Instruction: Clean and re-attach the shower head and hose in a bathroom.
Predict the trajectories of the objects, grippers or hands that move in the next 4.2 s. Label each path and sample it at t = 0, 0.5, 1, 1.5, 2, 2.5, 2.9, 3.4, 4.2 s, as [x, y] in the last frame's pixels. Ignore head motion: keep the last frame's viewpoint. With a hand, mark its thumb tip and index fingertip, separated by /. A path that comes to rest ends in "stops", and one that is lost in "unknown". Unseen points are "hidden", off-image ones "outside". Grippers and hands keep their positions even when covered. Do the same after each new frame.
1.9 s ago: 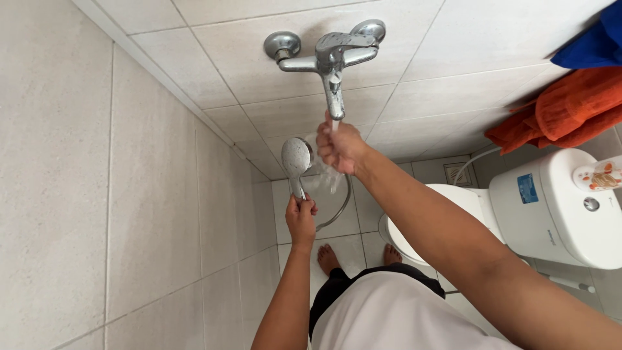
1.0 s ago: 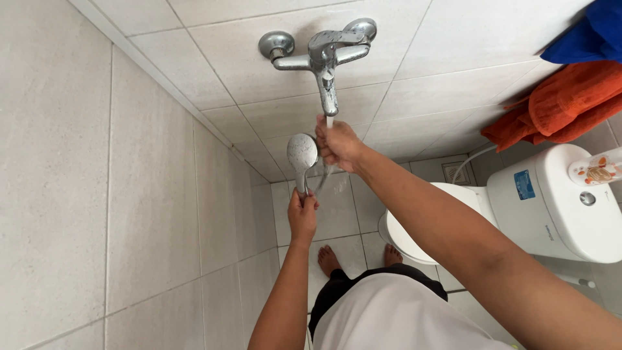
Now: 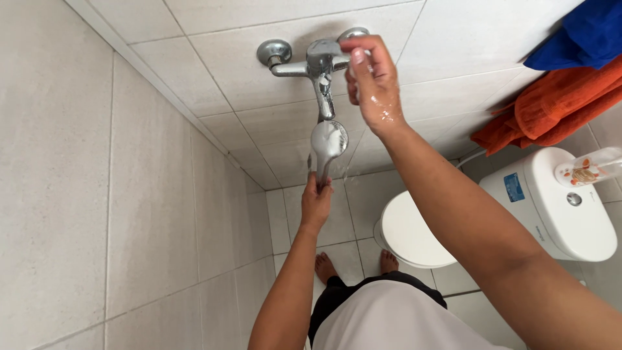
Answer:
chrome handheld shower head: [328, 147] [320, 166] [347, 157] [396, 140] [436, 154] [411, 117] [361, 32] [335, 42] [345, 42]
flexible metal shower hose: [310, 163] [330, 196] [327, 148] [344, 159] [358, 163] [369, 162] [429, 168] [414, 102] [496, 186]
small white cleaning wipe: [363, 66] [350, 144] [369, 174] [420, 168] [454, 198] [451, 180] [449, 61] [477, 36] outside
left hand: [330, 185]/[329, 181] [324, 198]/[324, 196] [360, 184]/[354, 182] [409, 172]/[398, 172] [429, 185]/[429, 179] [454, 151]/[435, 146] [425, 81]/[405, 56] [411, 91]/[400, 70] outside
right hand: [354, 54]/[347, 48] [347, 133]/[349, 146] [369, 159]/[361, 154] [426, 167]/[429, 161] [449, 188]/[441, 178] [439, 181]/[432, 158] [428, 65]/[409, 44] [385, 35]/[385, 43] outside

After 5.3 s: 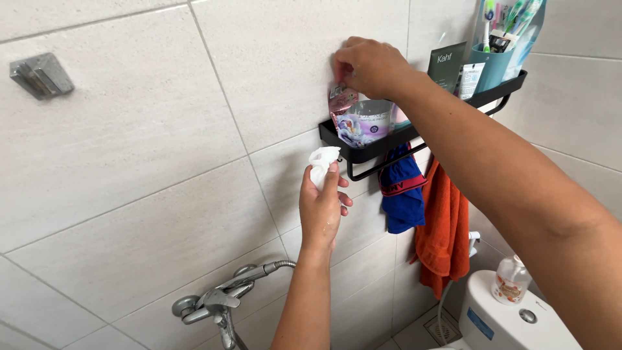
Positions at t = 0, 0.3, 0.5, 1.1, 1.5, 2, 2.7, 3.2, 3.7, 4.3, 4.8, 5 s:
small white cleaning wipe: [322, 163] [300, 173] [283, 200] [308, 320] [293, 329] [303, 334] outside outside outside outside stops
pink detergent sachet: [341, 99] [326, 67] [336, 142] [346, 296] [332, 333] [346, 344] [359, 343] [350, 330] [353, 324] [354, 322] [353, 319] [353, 317]
left hand: [333, 165]/[337, 163] [316, 171]/[321, 171] [308, 194]/[290, 187] [334, 321]/[329, 308] [325, 346]/[319, 329] outside/[317, 331] outside/[337, 338] outside/[337, 332] outside/[340, 328] stops
right hand: [348, 81]/[345, 78] [336, 38]/[340, 26] [327, 114]/[332, 93] [352, 308]/[330, 302] [352, 322]/[350, 323] outside [374, 342]/[361, 345] [357, 322]/[364, 318] [353, 320]/[363, 326] [351, 324]/[354, 325] stops

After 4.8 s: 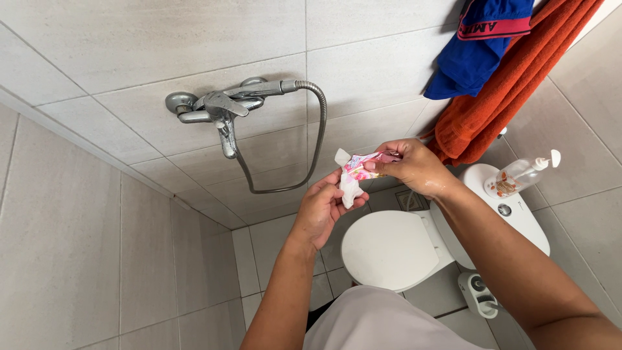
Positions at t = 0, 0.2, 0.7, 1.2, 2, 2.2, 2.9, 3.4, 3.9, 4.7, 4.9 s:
chrome handheld shower head: [243, 91] [243, 91] [243, 91] [243, 91] [243, 91] [243, 91] [243, 91] [243, 91] [239, 89] [235, 78] [240, 89]
flexible metal shower hose: [290, 189] [290, 189] [290, 189] [290, 189] [290, 189] [290, 189] [290, 189] [290, 189] [294, 177] [323, 208] [323, 220]
small white cleaning wipe: [348, 186] [348, 184] [345, 181] [346, 177] outside [454, 29] [347, 148] [312, 148] [347, 163] [350, 79] [328, 89]
pink detergent sachet: [369, 164] [370, 162] [373, 155] [378, 147] outside outside hidden hidden hidden hidden hidden
left hand: [340, 190]/[355, 166] [340, 191]/[354, 166] [338, 192]/[351, 166] [338, 189]/[353, 165] outside [441, 3]/[466, 6] [336, 135]/[351, 142] [285, 144]/[285, 151] [264, 73]/[284, 75] [251, 42]/[273, 53] [279, 77]/[293, 93]
right hand: [367, 166]/[369, 168] [368, 164]/[370, 165] [376, 156]/[374, 156] [383, 143]/[376, 151] outside outside [356, 148]/[341, 131] [309, 157]/[305, 164] [348, 163]/[336, 166] [349, 74]/[346, 67] [328, 72]/[318, 73]

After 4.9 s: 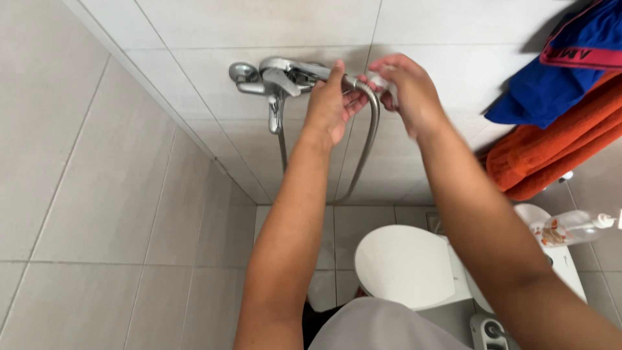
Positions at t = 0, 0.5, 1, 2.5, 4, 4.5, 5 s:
chrome handheld shower head: [299, 69] [294, 72] [291, 61] [291, 216] [289, 174] [288, 163] [292, 148]
flexible metal shower hose: [347, 194] [337, 178] [343, 151] [216, 200] [222, 192] [208, 200] [231, 176]
small white cleaning wipe: [384, 86] [339, 66] [363, 87] [304, 184] hidden [296, 178] [291, 194]
left hand: [339, 65]/[349, 83] [352, 74]/[363, 88] [352, 81]/[344, 91] [279, 240]/[273, 243] [272, 210]/[284, 232] [267, 210]/[272, 240] [271, 200]/[281, 226]
right hand: [389, 68]/[378, 67] [320, 81]/[337, 86] [329, 77]/[335, 85] [287, 170]/[290, 182] [297, 176]/[275, 190] [291, 179]/[274, 185] [276, 181]/[273, 194]

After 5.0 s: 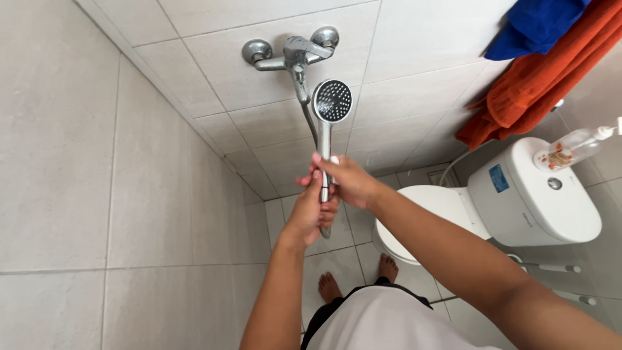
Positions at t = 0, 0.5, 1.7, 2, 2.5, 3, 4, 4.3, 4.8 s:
chrome handheld shower head: [330, 113] [353, 124] [348, 153] [356, 166] [349, 161] [360, 155] [347, 124] [329, 146] [311, 123]
flexible metal shower hose: [313, 131] [297, 168] [310, 162] [300, 173] [322, 157] [318, 165] [319, 129] [326, 228] [351, 221]
small white cleaning wipe: [334, 160] [347, 133] [361, 126] [363, 126] [366, 127] [370, 128] [355, 136] [344, 154] hidden
left hand: [316, 170]/[331, 194] [346, 186]/[339, 190] [343, 182]/[347, 194] [350, 191]/[341, 207] [349, 187]/[344, 202] [344, 184]/[346, 207] [333, 166]/[349, 191] [342, 151]/[335, 146] [338, 141]/[333, 129]
right hand: [319, 150]/[316, 165] [327, 136]/[334, 142] [347, 115]/[345, 118] [339, 126]/[352, 144] [345, 128]/[345, 138] [360, 108]/[352, 124] [335, 132]/[327, 139] [323, 160]/[327, 165] [328, 198]/[329, 189]

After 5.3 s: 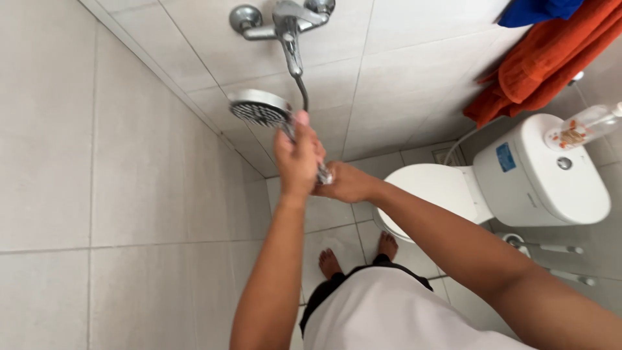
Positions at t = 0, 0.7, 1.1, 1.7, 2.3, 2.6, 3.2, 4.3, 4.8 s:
chrome handheld shower head: [269, 113] [225, 184] [297, 209] [341, 247] [322, 240] [315, 238] [315, 242] [252, 255] hidden
flexible metal shower hose: [305, 100] [322, 164] [350, 129] [304, 152] [324, 137] [308, 145] [295, 155] [306, 164] [320, 153]
small white cleaning wipe: hidden hidden [321, 178] [328, 158] [317, 172] [325, 157] [322, 166] [325, 179] [319, 180]
left hand: [307, 120]/[309, 131] [239, 150]/[249, 163] [277, 204]/[290, 207] [320, 175]/[324, 174] [320, 175]/[314, 182] [318, 177]/[312, 180] [309, 179]/[315, 177] [307, 198]/[297, 189] [308, 188]/[301, 202]
right hand: [312, 191]/[321, 191] [315, 190]/[332, 193] [308, 191]/[314, 185] [335, 162]/[326, 155] [328, 162]/[330, 159] [343, 129]/[345, 131] [327, 153]/[320, 158] [326, 185]/[328, 180] [316, 189]/[326, 181]

